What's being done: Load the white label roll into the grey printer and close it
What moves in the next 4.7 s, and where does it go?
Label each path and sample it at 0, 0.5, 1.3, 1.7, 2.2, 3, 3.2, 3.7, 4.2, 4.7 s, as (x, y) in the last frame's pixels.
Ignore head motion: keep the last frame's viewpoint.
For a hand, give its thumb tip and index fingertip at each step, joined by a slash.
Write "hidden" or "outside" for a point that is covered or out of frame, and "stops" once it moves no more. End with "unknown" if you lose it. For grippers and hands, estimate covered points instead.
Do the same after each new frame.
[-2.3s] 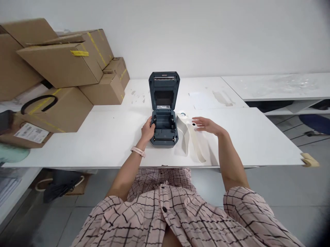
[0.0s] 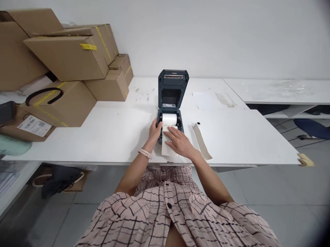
grey label printer: (171, 108) (171, 110) (171, 122) (172, 122) (170, 127) (168, 126) (168, 126) (170, 127) (171, 121) (168, 110)
left hand: (162, 122)/(159, 117) (168, 135)/(159, 124) (166, 128)/(163, 122) (166, 129)/(162, 123) (163, 139)/(156, 133) (158, 150)/(159, 156) (150, 143)/(151, 142) (157, 141)/(153, 132) (149, 120)/(153, 112) (159, 96)/(151, 86)
right hand: (166, 142)/(163, 133) (195, 62)/(184, 63) (177, 128)/(185, 118) (177, 128)/(183, 120) (178, 134)/(184, 124) (168, 139)/(167, 132) (166, 140)/(166, 133) (182, 141)/(182, 129) (193, 117)/(187, 105) (182, 80)/(183, 72)

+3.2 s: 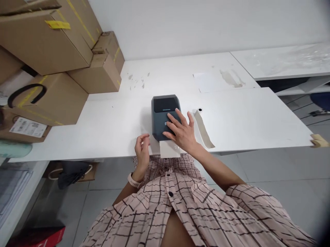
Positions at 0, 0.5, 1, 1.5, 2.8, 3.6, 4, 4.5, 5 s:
grey label printer: (165, 117) (168, 118) (168, 111) (165, 99) stops
small narrow white paper roll: (200, 112) (200, 112) (200, 112) (200, 112) (200, 112) (203, 115) (183, 113) (165, 120) (165, 120)
large wide white label roll: (166, 114) (166, 114) (166, 114) (166, 114) (194, 94) (187, 103) stops
left hand: (147, 137)/(149, 135) (155, 135)/(150, 124) (142, 114)/(146, 103) (152, 83)/(142, 72) (156, 120)/(158, 119) (155, 120)/(157, 119) (156, 120)/(158, 119) (157, 119)/(159, 118) (159, 119)/(159, 118)
right hand: (164, 133)/(165, 125) (181, 133)/(181, 119) (192, 106)/(185, 90) (178, 58)/(179, 48) (191, 96)/(193, 74) (204, 115)/(200, 110) (185, 121)/(176, 112) (167, 121)/(158, 118) (170, 141)/(163, 136)

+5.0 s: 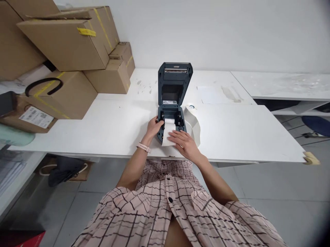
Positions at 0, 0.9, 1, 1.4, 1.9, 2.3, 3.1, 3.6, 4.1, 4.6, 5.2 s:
grey label printer: (172, 104) (172, 104) (172, 104) (172, 104) (174, 121) (174, 120) (172, 121) (174, 122) (175, 115) (172, 104) (172, 106)
left hand: (163, 122)/(164, 121) (166, 120)/(162, 116) (167, 120)/(163, 116) (172, 137)/(159, 123) unknown
right hand: (173, 144)/(166, 138) (177, 150)/(172, 143) (177, 152)/(172, 142) (201, 45)/(182, 53) (181, 124)/(178, 117) (179, 128)/(187, 114) (177, 130)/(179, 117) (182, 136)/(184, 123) (196, 108)/(193, 96) (178, 78)/(189, 67) (170, 121)/(167, 123)

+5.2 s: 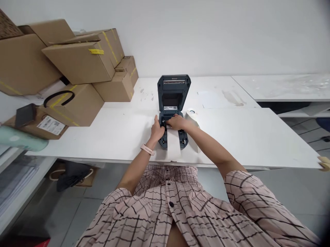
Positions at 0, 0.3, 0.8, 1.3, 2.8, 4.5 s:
grey label printer: (173, 111) (172, 110) (171, 112) (171, 111) (173, 110) (173, 126)
small narrow white paper roll: (172, 128) (170, 128) (226, 134) (202, 127) stops
left hand: (164, 128)/(158, 115) (162, 128)/(159, 115) (162, 128)/(159, 116) (162, 128)/(158, 116) (163, 127)/(160, 115) (166, 135)/(162, 127)
right hand: (171, 126)/(168, 127) (173, 130)/(164, 126) (226, 137)/(223, 131) (204, 124)/(201, 112) (170, 144)/(165, 137) (182, 132)/(188, 124)

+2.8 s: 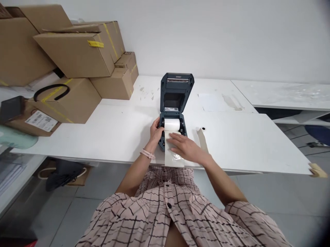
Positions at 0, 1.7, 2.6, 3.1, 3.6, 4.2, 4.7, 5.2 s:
grey label printer: (174, 111) (173, 128) (174, 128) (174, 127) (174, 129) (176, 123) (173, 112) (173, 110)
left hand: (163, 128)/(161, 116) (167, 137)/(163, 129) (174, 157)/(169, 164) (156, 150)/(156, 157) (163, 141)/(158, 131) (153, 126)/(157, 117) (165, 128)/(164, 117) (162, 129)/(165, 120)
right hand: (171, 147)/(165, 139) (184, 135)/(189, 126) (184, 137)/(186, 127) (174, 144)/(175, 132) (185, 146)/(189, 133) (199, 132)/(193, 120) (187, 97)/(189, 87) (169, 132)/(160, 114)

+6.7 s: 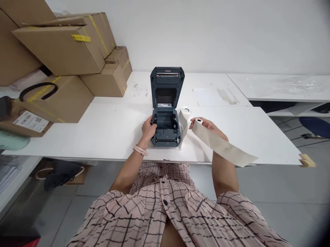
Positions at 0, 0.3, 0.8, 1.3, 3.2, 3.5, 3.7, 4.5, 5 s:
grey label printer: (166, 108) (166, 107) (167, 107) (166, 106) (166, 106) (166, 107) (166, 109) (166, 124) (166, 124)
small narrow white paper roll: (198, 125) (166, 121) (164, 125) (165, 126) (165, 126) (165, 126) (165, 126) hidden hidden
left hand: (155, 126)/(156, 114) (156, 125)/(156, 114) (157, 126)/(156, 115) (159, 124)/(155, 115) (161, 122)/(155, 115) (163, 138)/(153, 126) (152, 137)/(150, 129) (160, 129)/(157, 122) (161, 150)/(161, 155)
right hand: (197, 127)/(190, 121) (167, 123)/(163, 119) (165, 134)/(161, 131) (158, 146)/(156, 137) (160, 157)/(154, 140) (192, 54)/(179, 54) (193, 55)/(171, 66) (172, 129)/(182, 116) (172, 129)/(180, 117)

